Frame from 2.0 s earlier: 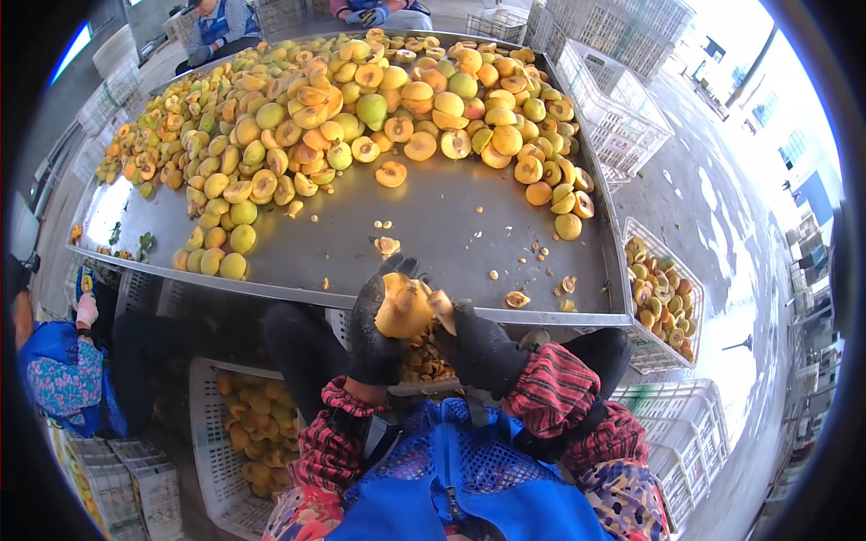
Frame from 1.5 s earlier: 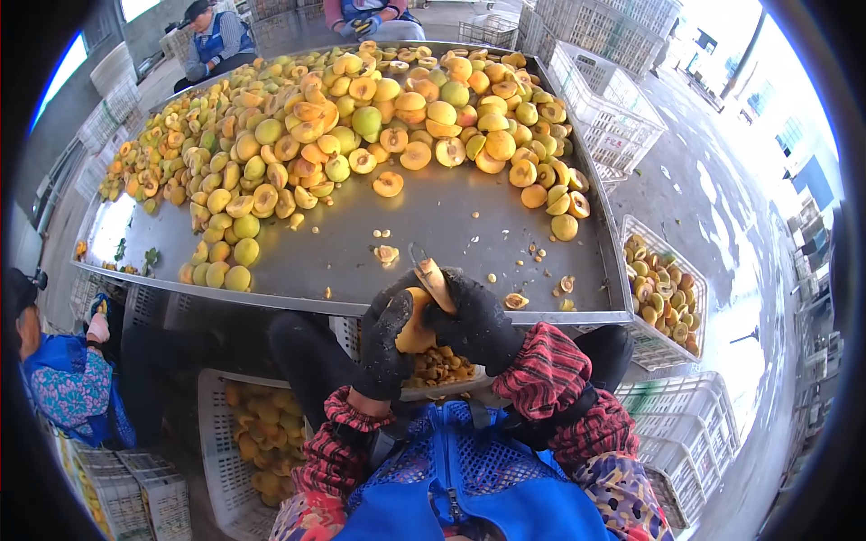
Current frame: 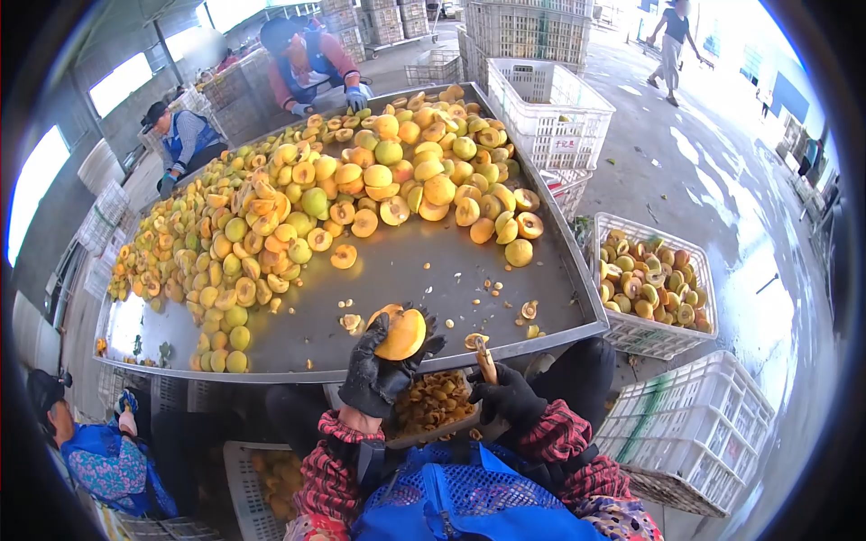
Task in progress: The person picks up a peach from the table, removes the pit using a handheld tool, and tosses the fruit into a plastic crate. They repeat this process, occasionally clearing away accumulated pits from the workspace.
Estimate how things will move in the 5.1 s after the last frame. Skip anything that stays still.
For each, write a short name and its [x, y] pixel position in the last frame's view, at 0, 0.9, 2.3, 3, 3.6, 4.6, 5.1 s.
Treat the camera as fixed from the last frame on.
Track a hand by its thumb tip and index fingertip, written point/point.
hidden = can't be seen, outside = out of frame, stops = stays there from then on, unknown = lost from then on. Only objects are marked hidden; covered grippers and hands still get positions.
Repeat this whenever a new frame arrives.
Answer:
wooden-handled pitting tool: [484, 360] [470, 403] [467, 404] [488, 324] [431, 350] [419, 372] [418, 374]
yellow peach half: [399, 333] [498, 312] hidden hidden hidden hidden hidden
yellow-orange peach half: hidden hidden [451, 257] [437, 318] [404, 343] [401, 357] [406, 360]
left hand: [378, 318]/[403, 310] [487, 292]/[508, 295] [458, 252]/[452, 240] [412, 302]/[435, 291] [373, 320]/[409, 307] [392, 342]/[410, 334] [391, 345]/[410, 339]
right hand: [475, 388]/[473, 381] [472, 418]/[473, 412] [468, 418]/[463, 417] [482, 344]/[477, 336] [434, 373]/[435, 362] [429, 396]/[409, 364] [419, 400]/[408, 380]

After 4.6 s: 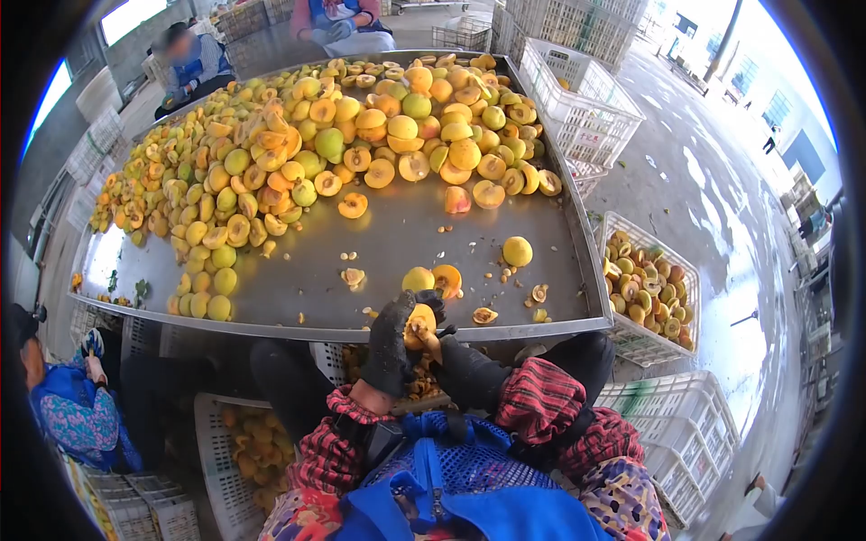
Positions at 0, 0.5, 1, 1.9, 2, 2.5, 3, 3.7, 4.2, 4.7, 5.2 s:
wooden-handled pitting tool: [430, 342] [430, 345] [426, 335] [436, 356] [436, 355] [420, 344] [429, 312] [417, 334] [409, 334] [407, 325] [407, 315]
yellow-orange peach half: [419, 326] [418, 328] [419, 324] [418, 327] [414, 325] [378, 309] [402, 324] [404, 318] [400, 318] [390, 309] [391, 303]
left hand: [413, 308]/[431, 301] [406, 311]/[425, 305] [405, 305]/[426, 297] [400, 303]/[425, 300] [394, 295]/[419, 293] [348, 285]/[374, 270] [419, 338]/[417, 300] [378, 292]/[409, 281] [377, 298]/[402, 285] [368, 291]/[389, 273] [375, 278]/[396, 271]
right hand: [438, 370]/[421, 333] [429, 374]/[418, 350] [429, 361]/[412, 328] [437, 380]/[429, 353] [442, 381]/[440, 368] [416, 373]/[417, 361] [426, 338]/[427, 320] [417, 358]/[414, 338] [402, 360]/[393, 328] [412, 349]/[400, 318] [403, 323]/[402, 316]

